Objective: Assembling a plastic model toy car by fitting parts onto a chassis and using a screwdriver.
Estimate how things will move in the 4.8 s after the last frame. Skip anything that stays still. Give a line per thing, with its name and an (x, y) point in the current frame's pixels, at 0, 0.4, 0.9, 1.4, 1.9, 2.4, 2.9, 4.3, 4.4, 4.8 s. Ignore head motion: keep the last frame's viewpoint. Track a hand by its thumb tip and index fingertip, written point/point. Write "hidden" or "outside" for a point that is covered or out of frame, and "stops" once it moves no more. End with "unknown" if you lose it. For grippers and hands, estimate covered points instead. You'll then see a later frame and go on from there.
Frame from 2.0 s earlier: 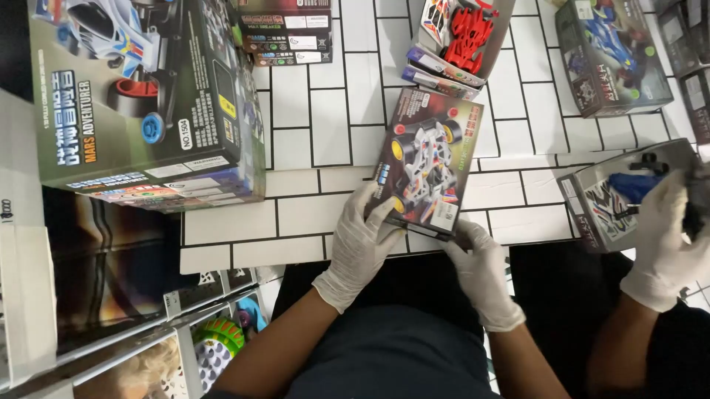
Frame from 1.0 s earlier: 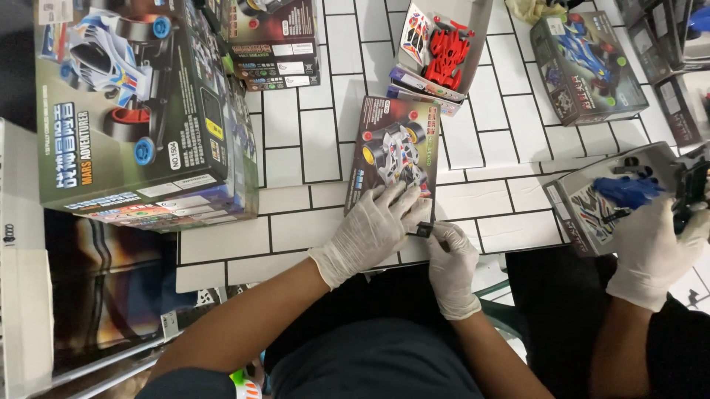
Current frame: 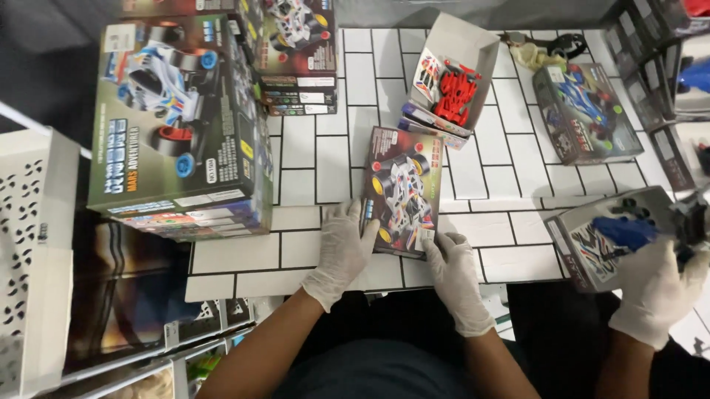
closed toy car box with white racer picture: (403, 191) (378, 134) (298, 16) stops
open gray cardboard box tray: (455, 72) (455, 72) (455, 72) (457, 63) (459, 71) (431, 137) (409, 212) (404, 242) stops
red toy car body: (456, 94) (456, 94) (456, 94) (458, 87) (458, 95) (430, 159) (385, 225) (389, 215) stops
white sticker sheet: (428, 73) (428, 73) (428, 73) (431, 69) (436, 71) (405, 126) (395, 191) (413, 238) stops
left hand: (378, 223)/(358, 198) (329, 183)/(310, 150) (322, 167)/(308, 144) (395, 127)/(383, 119) (427, 85)/(420, 94) (373, 145)/(377, 140) (316, 175)/(320, 173) (396, 242)/(387, 219) stops
right hand: (420, 240)/(430, 234) (409, 202)/(425, 173) (324, 45)/(331, 44) (478, 73)/(476, 78) (477, 110)/(488, 111) (517, 121)/(535, 96) (464, 205)/(463, 193) (410, 193)/(413, 195) (410, 194)/(413, 194) (409, 189)/(406, 183)

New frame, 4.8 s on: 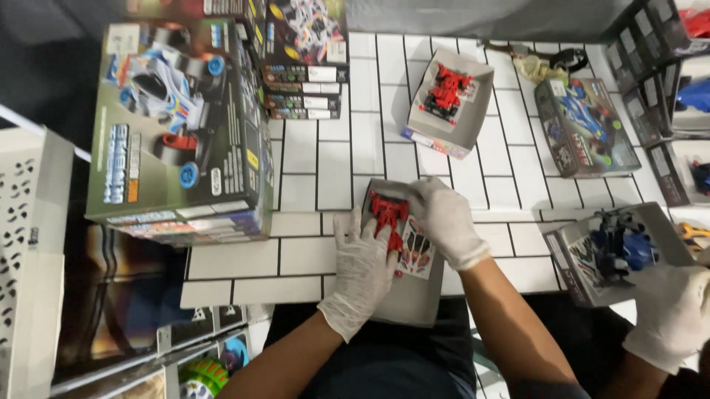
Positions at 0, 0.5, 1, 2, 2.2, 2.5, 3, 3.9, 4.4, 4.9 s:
red toy car body: (388, 221) (390, 243) (384, 231) (390, 230) (390, 231) (390, 229) (388, 230) (393, 231) (410, 232) (392, 231)
black toy car chassis: hidden hidden hidden hidden hidden hidden hidden hidden (404, 233) (388, 231)
left hand: (397, 254)/(388, 228) (395, 257)/(388, 233) (395, 259)/(388, 235) (396, 262)/(389, 236) (395, 260)/(388, 235) (396, 260)/(389, 235) (395, 260)/(388, 236) (389, 251)/(382, 225) (420, 239)/(397, 208) (407, 222)/(399, 216)
right hand: (410, 200)/(407, 194) (370, 195)/(374, 198) (376, 199)/(375, 195) (414, 212)/(407, 204) (413, 215)/(408, 206) (417, 214)/(410, 204) (396, 201)/(396, 199) (396, 219)/(401, 206) (422, 209)/(428, 196) (427, 266)/(434, 256)

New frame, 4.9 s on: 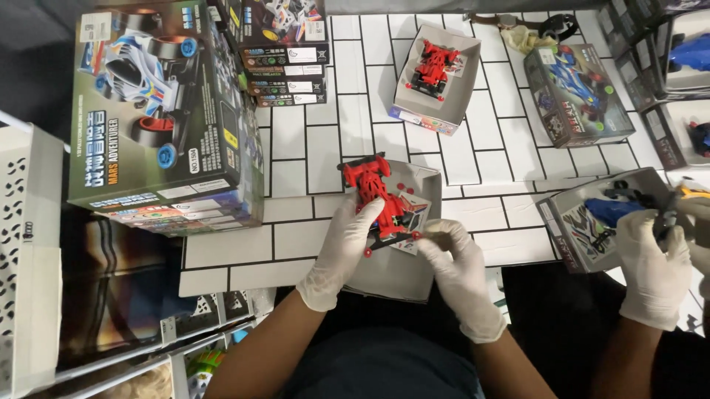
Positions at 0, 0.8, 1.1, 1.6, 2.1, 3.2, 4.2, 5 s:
red toy car body: (377, 199) (367, 198) (365, 186) (358, 171) (368, 169) (366, 162) (369, 182) (374, 192)
black toy car chassis: (377, 204) (366, 202) (364, 189) (357, 175) (366, 172) (365, 166) (367, 185) (371, 197)
left hand: (395, 193)/(388, 189) (387, 203)/(372, 189) (379, 189)/(366, 178) (381, 176)/(368, 167) (384, 174)/(358, 158) (384, 162)/(360, 153) (380, 178)/(372, 170) (378, 179)/(381, 184)
right hand: (419, 238)/(426, 228) (398, 236)/(401, 236) (401, 226)/(400, 223) (393, 216)/(398, 201) (388, 222)/(390, 220) (386, 213)/(391, 204) (396, 208)/(411, 205) (383, 231)/(393, 205)

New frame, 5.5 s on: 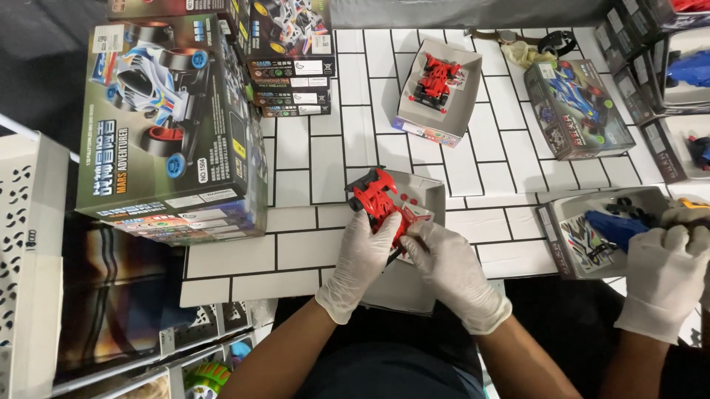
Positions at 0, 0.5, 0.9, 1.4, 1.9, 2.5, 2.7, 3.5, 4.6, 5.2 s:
red toy car body: (385, 208) (390, 207) (385, 204) (390, 205) (392, 200) (366, 205) (375, 203) (392, 229) hidden hidden
black toy car chassis: (382, 213) (387, 212) (383, 208) (387, 208) (390, 205) (367, 213) (372, 209) (381, 232) (386, 249) (388, 247)
left hand: (396, 213)/(389, 211) (404, 205)/(394, 207) (396, 207)/(390, 213) (409, 211)/(401, 210) (411, 200)/(401, 194) (396, 220)/(382, 210) (393, 211)/(389, 212) (382, 177)/(414, 199) (391, 247)/(408, 234) (380, 247)/(394, 234)
right hand: (399, 242)/(402, 238) (402, 237)/(408, 250) (406, 238)/(409, 241) (403, 238)/(415, 254) (409, 231)/(420, 247) (469, 232)/(481, 253) (409, 246)/(415, 240) (389, 269)/(399, 222) (386, 244)/(386, 235) (385, 238)/(388, 227)

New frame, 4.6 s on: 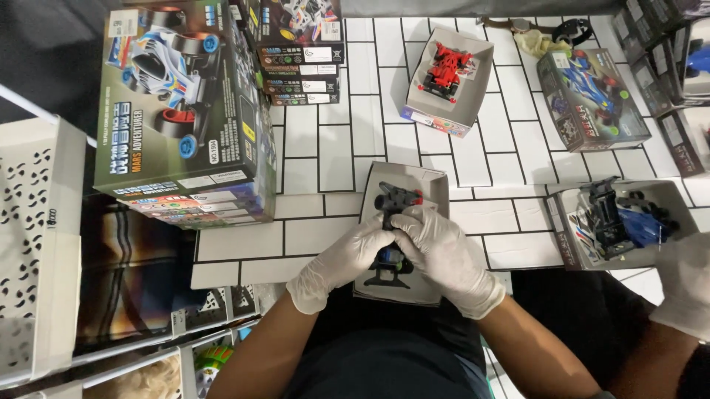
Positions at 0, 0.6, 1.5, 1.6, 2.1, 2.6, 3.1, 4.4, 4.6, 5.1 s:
black toy car chassis: (392, 235) (393, 232) (400, 213) (401, 213) (391, 204) (369, 204) (376, 208) (381, 213) (377, 214) (388, 217)
left hand: (396, 232)/(413, 220) (385, 234)/(399, 222) (389, 217)/(399, 201) (392, 212)/(396, 198) (397, 192)/(395, 185) (372, 191)/(377, 192) (382, 195)/(385, 193) (391, 201)/(384, 197) (373, 204)/(376, 198) (395, 203)/(394, 191)
right hand: (392, 230)/(392, 221) (390, 224)/(393, 214) (405, 193)/(408, 178) (406, 193)/(406, 180) (387, 193)/(384, 180) (377, 190)/(372, 175) (382, 196)/(376, 178) (416, 203)/(415, 185) (406, 201)/(407, 178) (390, 204)/(394, 200)

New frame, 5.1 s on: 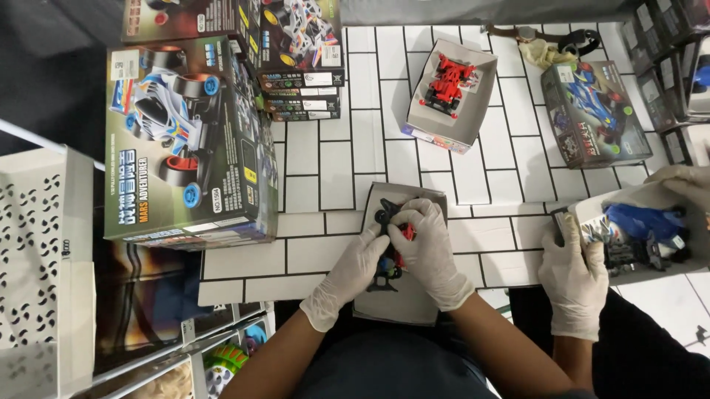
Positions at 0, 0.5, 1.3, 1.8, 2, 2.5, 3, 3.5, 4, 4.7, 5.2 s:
black toy car chassis: (387, 246) (379, 243) (386, 220) (382, 221) (379, 216) (384, 217) (329, 209) stops
left hand: (394, 232)/(394, 215) (390, 229)/(389, 215) (399, 216)/(395, 206) (398, 216)/(398, 202) (395, 213)/(392, 200) (405, 217)/(397, 208) (340, 207)/(321, 203) (430, 218)/(434, 226) (420, 223)/(432, 237) (399, 221)/(413, 228) (354, 231)/(354, 230)
right hand: (389, 228)/(394, 224) (389, 224)/(392, 218) (401, 228)/(403, 202) (404, 245)/(403, 228) (396, 250)/(403, 224) (401, 252)/(402, 238) (415, 259)/(415, 232) (401, 250)/(414, 228) (410, 251)/(410, 238) (397, 244)/(398, 235) (403, 225)/(402, 223)

